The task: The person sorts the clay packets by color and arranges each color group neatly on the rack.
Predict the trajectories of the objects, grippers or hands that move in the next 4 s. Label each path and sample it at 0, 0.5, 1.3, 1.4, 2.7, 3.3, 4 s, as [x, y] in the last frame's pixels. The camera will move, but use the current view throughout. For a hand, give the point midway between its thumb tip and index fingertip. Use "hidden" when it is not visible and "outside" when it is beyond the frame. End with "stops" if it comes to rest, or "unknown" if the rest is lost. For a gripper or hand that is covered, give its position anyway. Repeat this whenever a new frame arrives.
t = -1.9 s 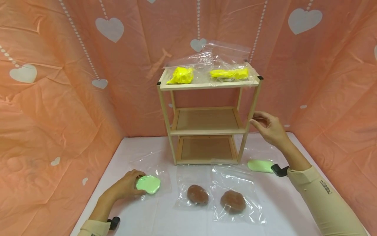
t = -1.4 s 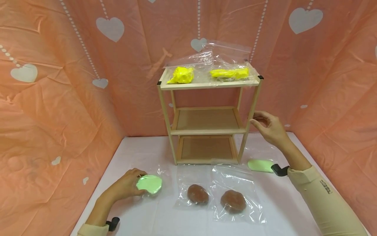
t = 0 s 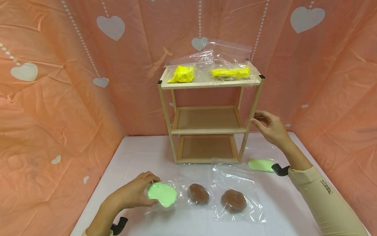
bag of round flat green clay: [163, 194] [172, 193] [184, 175] [185, 172] [192, 132] stops
left hand: [157, 194] [165, 191] [176, 172] [177, 169] [184, 130] [184, 134] [186, 135]

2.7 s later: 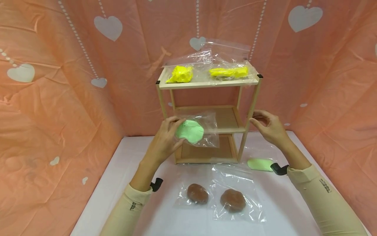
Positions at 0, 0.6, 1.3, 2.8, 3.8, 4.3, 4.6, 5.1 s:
bag of round flat green clay: [190, 132] [191, 132] [191, 131] [190, 124] [191, 125] [191, 116] [189, 118] [187, 121]
left hand: [183, 130] [183, 135] [184, 135] [185, 128] [187, 128] [187, 120] [185, 122] [184, 124]

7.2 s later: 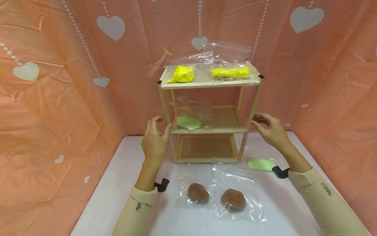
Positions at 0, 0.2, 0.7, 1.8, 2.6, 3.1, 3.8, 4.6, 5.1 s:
bag of oblong green clay: [262, 165] [262, 165] [262, 165] [262, 165] [262, 164] [262, 164] [262, 164] [263, 165] [268, 160]
right hand: [249, 120] [249, 121] [255, 133] [268, 165] [266, 168] [266, 168] [266, 167] [266, 168] [271, 163]

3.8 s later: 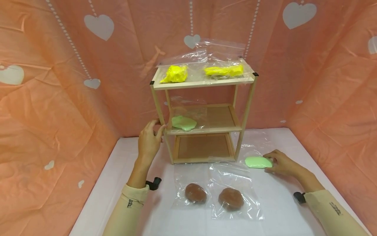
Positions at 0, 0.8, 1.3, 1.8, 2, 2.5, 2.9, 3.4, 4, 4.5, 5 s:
bag of oblong green clay: [259, 162] [259, 163] [264, 158] [270, 154] [272, 155] [273, 161] [266, 162] [250, 152] [228, 130] [223, 118] [220, 122]
right hand: [262, 164] [262, 166] [268, 161] [275, 158] [276, 159] [278, 166] [272, 166] [257, 153] [236, 130] [231, 119] [229, 123]

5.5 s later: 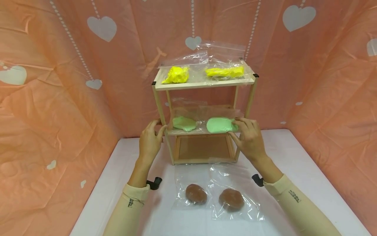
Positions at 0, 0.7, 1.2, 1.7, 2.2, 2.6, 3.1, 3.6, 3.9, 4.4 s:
right hand: [230, 128] [228, 128] [226, 128] [224, 126] [224, 124] [222, 125] [222, 135] [222, 159] [227, 169] [235, 184]

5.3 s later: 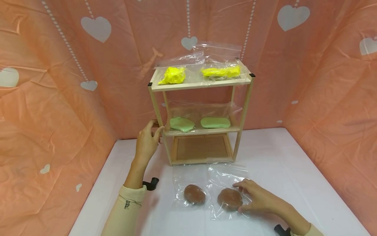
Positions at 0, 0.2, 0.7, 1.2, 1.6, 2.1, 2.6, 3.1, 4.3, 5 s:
bag of round brown clay: [230, 199] [230, 199] [230, 199] [230, 199] [232, 198] [233, 192] [227, 180] [220, 168] [214, 164] [215, 166]
right hand: [232, 199] [233, 200] [232, 202] [233, 203] [236, 199] [237, 192] [232, 180] [224, 167] [218, 163] [217, 161]

